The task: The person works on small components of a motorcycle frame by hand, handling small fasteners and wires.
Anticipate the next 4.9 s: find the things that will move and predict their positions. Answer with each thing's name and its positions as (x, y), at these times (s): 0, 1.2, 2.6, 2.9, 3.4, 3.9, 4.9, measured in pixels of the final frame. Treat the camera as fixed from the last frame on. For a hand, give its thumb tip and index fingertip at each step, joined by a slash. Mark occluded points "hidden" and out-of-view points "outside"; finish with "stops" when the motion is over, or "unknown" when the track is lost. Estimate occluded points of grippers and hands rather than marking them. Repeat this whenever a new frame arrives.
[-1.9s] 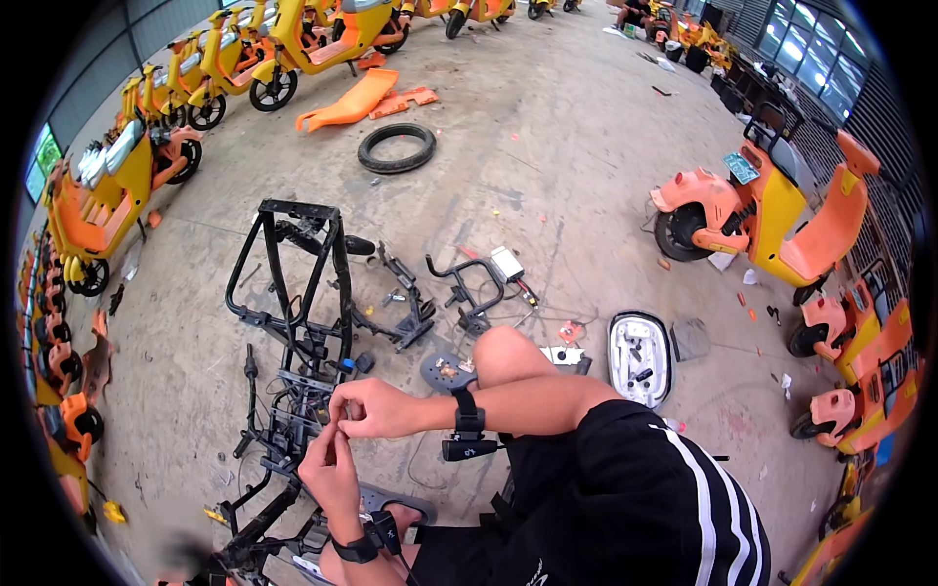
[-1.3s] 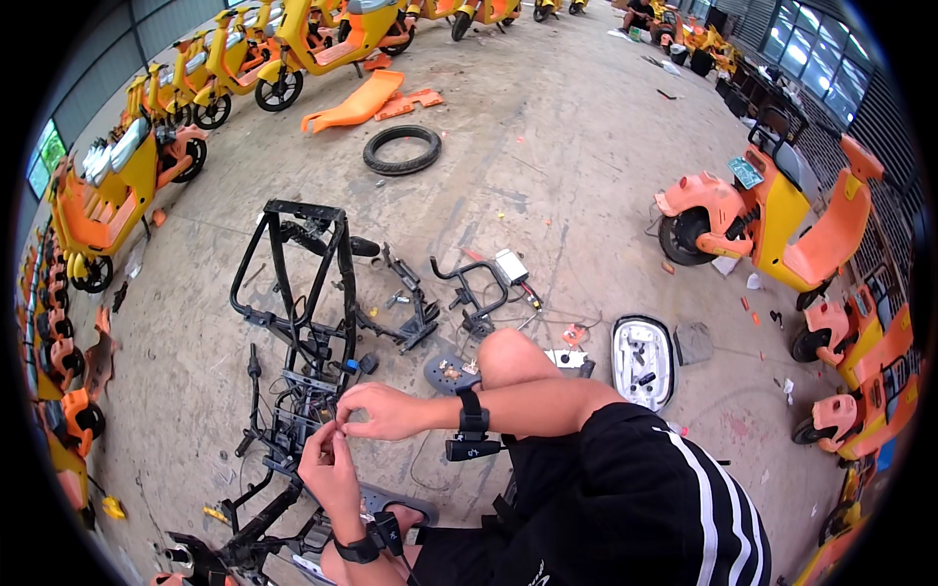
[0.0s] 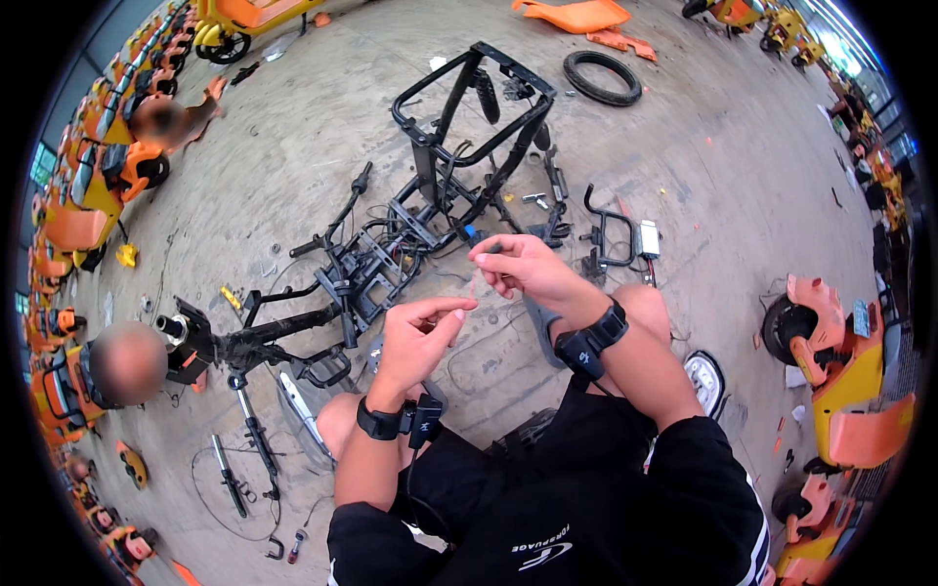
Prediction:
short black wire piece with copper strands: (482, 258) (465, 293) (468, 287) (467, 288) (450, 279) (448, 289) (461, 291)
left hand: (461, 312)/(472, 303) (462, 304)/(478, 294) (470, 301)/(474, 263) (466, 303)/(467, 271) (451, 294)/(449, 290) (452, 300)/(450, 292) (459, 300)/(456, 292)
right hand: (481, 258)/(472, 260) (477, 295)/(465, 274) (475, 278)/(470, 253) (468, 280)/(463, 255) (454, 284)/(447, 260) (451, 296)/(441, 270) (471, 295)/(469, 284)

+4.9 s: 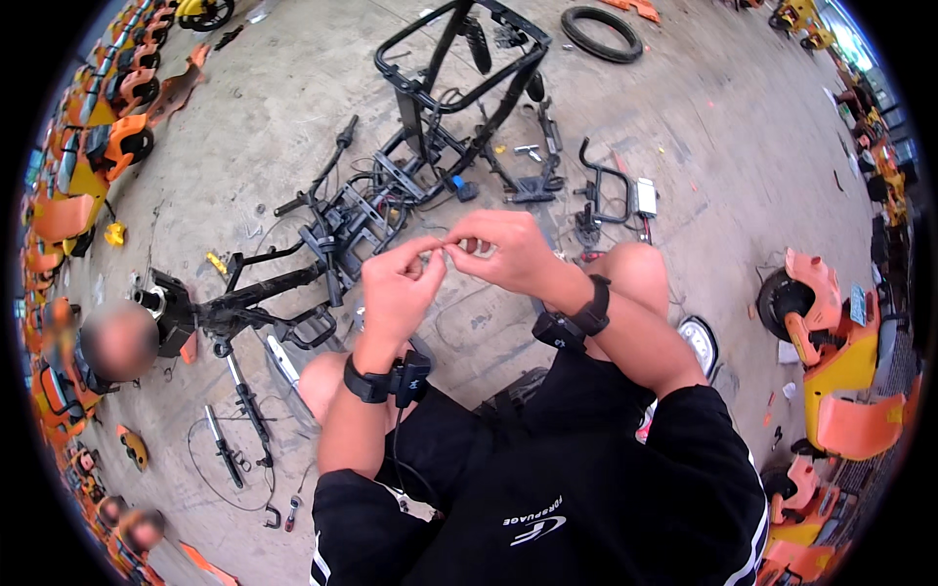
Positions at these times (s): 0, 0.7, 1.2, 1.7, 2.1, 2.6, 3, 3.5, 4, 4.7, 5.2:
short black wire piece with copper strands: (444, 245) (470, 244) (468, 241) (470, 245) (471, 253) (473, 253) (468, 256) (443, 257) (439, 268) (444, 246) (445, 250)
left hand: (442, 254)/(439, 246) (464, 252)/(466, 239) (465, 251)/(465, 241) (469, 260)/(470, 251) (470, 267)/(472, 259) (469, 266)/(472, 257) (463, 268)/(464, 257) (442, 272)/(440, 264) (441, 276)/(435, 272) (435, 256)/(436, 249) (440, 257)/(441, 250)
right hand: (454, 249)/(453, 238) (475, 243)/(476, 237) (474, 245)/(469, 229) (477, 255)/(467, 236) (477, 263)/(464, 243) (478, 254)/(467, 235) (471, 265)/(461, 241) (452, 272)/(444, 250) (445, 281)/(436, 251) (458, 255)/(452, 235) (457, 256)/(453, 244)

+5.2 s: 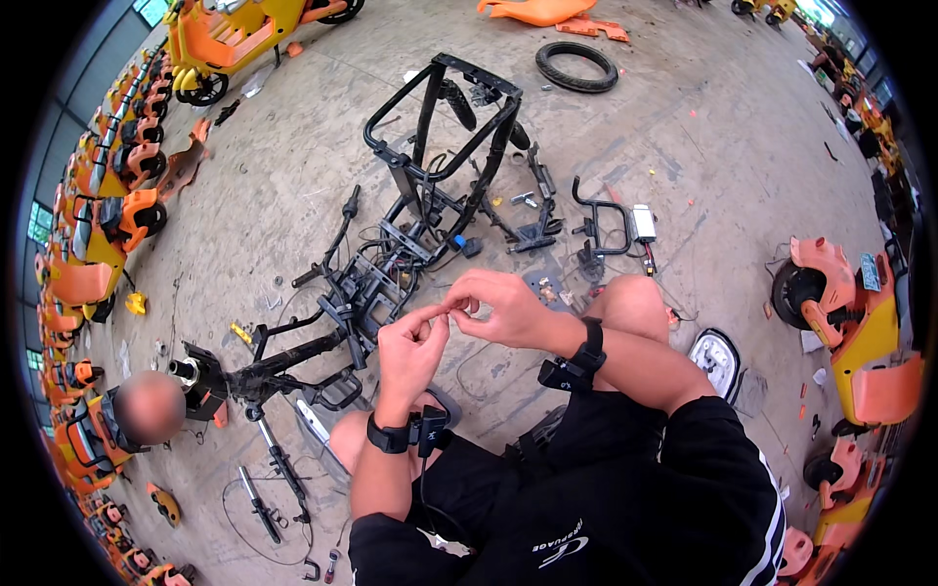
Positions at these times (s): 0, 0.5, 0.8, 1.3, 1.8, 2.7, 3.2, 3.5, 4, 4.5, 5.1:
short black wire piece with copper strands: (447, 309) (450, 313) (451, 310) (453, 310) (450, 308) (468, 292) (466, 294) (469, 297) (455, 297) stops
left hand: (444, 316)/(445, 309) (447, 320)/(445, 312) (445, 319)/(447, 312) (448, 320)/(448, 311) (443, 314)/(444, 307) (468, 305)/(467, 287) (462, 302)/(460, 295) (468, 306)/(467, 299) (457, 307)/(456, 299) stops
right hand: (458, 313)/(452, 304) (459, 314)/(451, 307) (460, 312)/(449, 302) (458, 315)/(449, 299) (459, 307)/(454, 293) (471, 292)/(473, 279) (472, 292)/(473, 276) (470, 297)/(471, 283) (461, 303)/(456, 285) (465, 310)/(455, 289) (465, 307)/(455, 293)

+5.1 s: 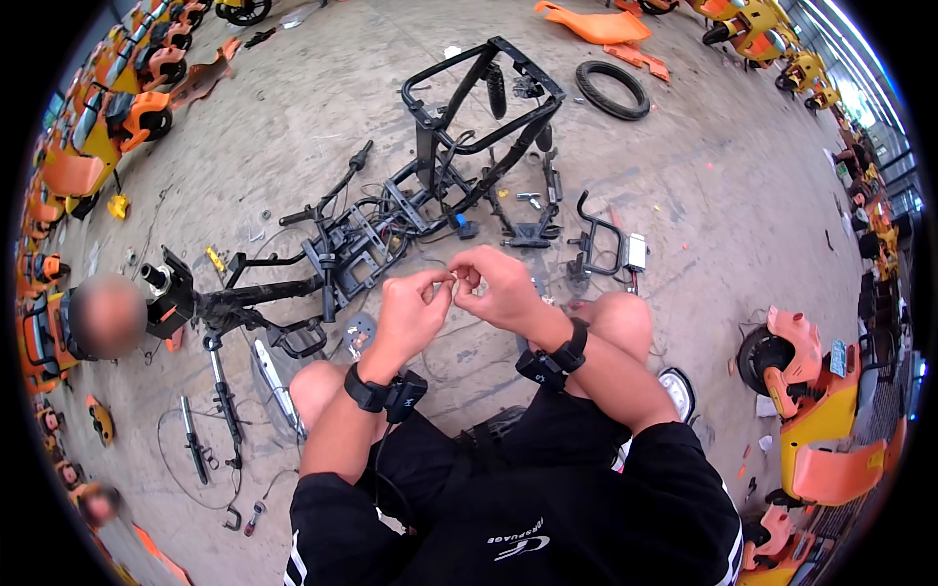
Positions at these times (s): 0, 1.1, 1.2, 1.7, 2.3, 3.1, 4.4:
short black wire piece with copper strands: (453, 275) (434, 277) (433, 277) (437, 276) (435, 272) (425, 268) (445, 273)
left hand: (450, 283)/(451, 276) (430, 283)/(426, 281) (429, 283)/(425, 282) (433, 285)/(429, 283) (431, 280)/(427, 276) (428, 278)/(432, 277) (444, 279)/(447, 276)

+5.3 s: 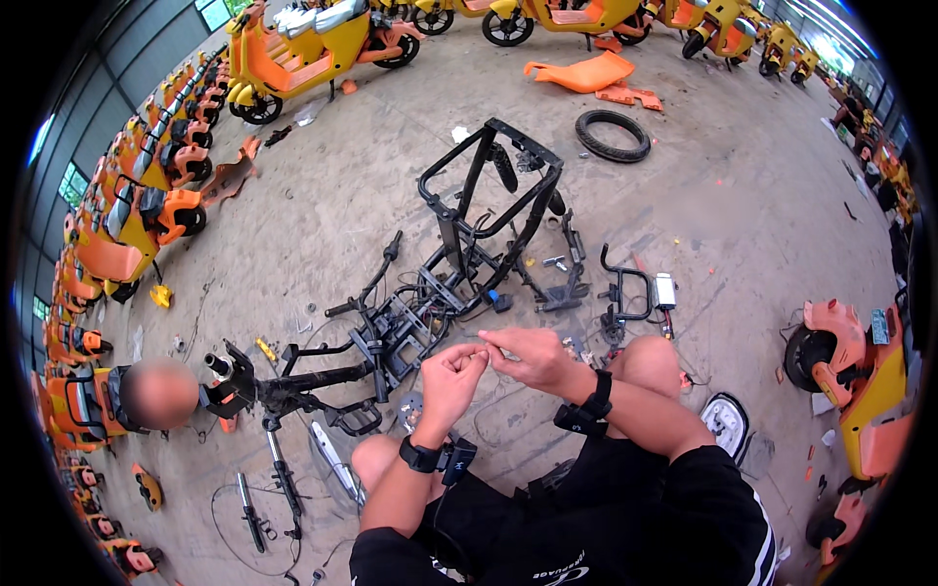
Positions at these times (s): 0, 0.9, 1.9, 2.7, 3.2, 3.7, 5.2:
short black wire piece with copper strands: (485, 347) (489, 344) (485, 350) (485, 348) (480, 346) (484, 342) (438, 344)
left hand: (484, 352)/(487, 351) (483, 351)/(484, 347) (480, 361)/(479, 356) (474, 352)/(474, 349) (472, 349)/(472, 345) (479, 351)/(479, 345) (431, 346)/(432, 340)
right hand: (494, 350)/(485, 333) (496, 349)/(488, 325) (491, 361)/(482, 331) (511, 338)/(503, 297) (489, 350)/(485, 332) (489, 347)/(486, 331) (545, 289)/(545, 274)

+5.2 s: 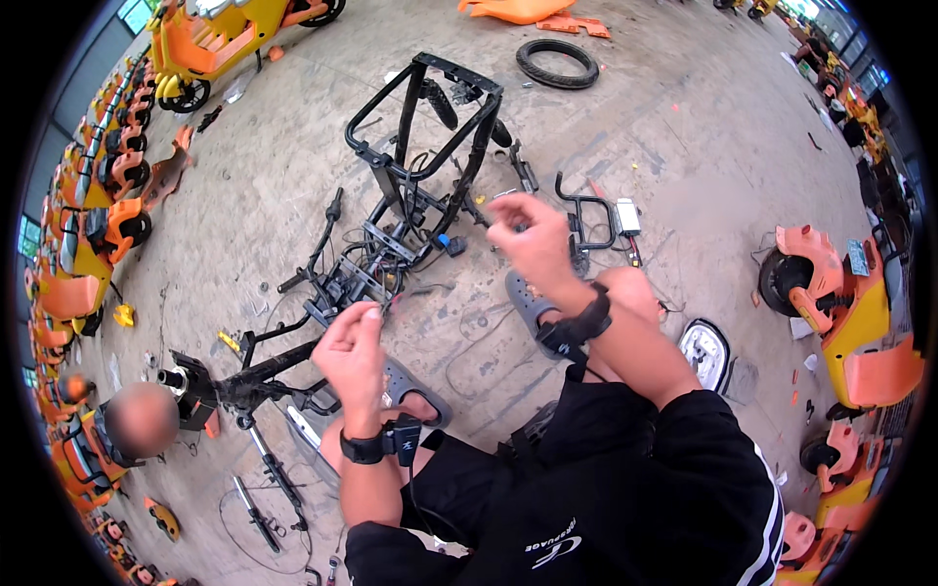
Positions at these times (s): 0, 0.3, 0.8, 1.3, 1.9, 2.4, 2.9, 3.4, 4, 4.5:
short black wire piece with copper strands: (383, 308) (396, 305) (414, 306) (432, 302) (445, 302) (457, 284) (448, 267) (434, 309) (459, 297) (473, 304)
left hand: (375, 312)/(375, 304) (386, 313)/(389, 309) (392, 313)/(392, 308) (424, 319)/(421, 296) (435, 317)/(438, 312) (419, 317)/(428, 322) (427, 317)/(435, 321) (420, 318)/(427, 322) (451, 314)/(459, 313) (459, 346)/(463, 347)
right hand: (493, 227)/(490, 210) (440, 283)/(428, 265) (438, 300)/(427, 300) (440, 295)/(428, 294) (443, 289)/(430, 288) (469, 293)/(452, 280) (446, 274)/(442, 263) (442, 321)/(419, 302) (460, 287)/(435, 278) (490, 210)/(476, 200)

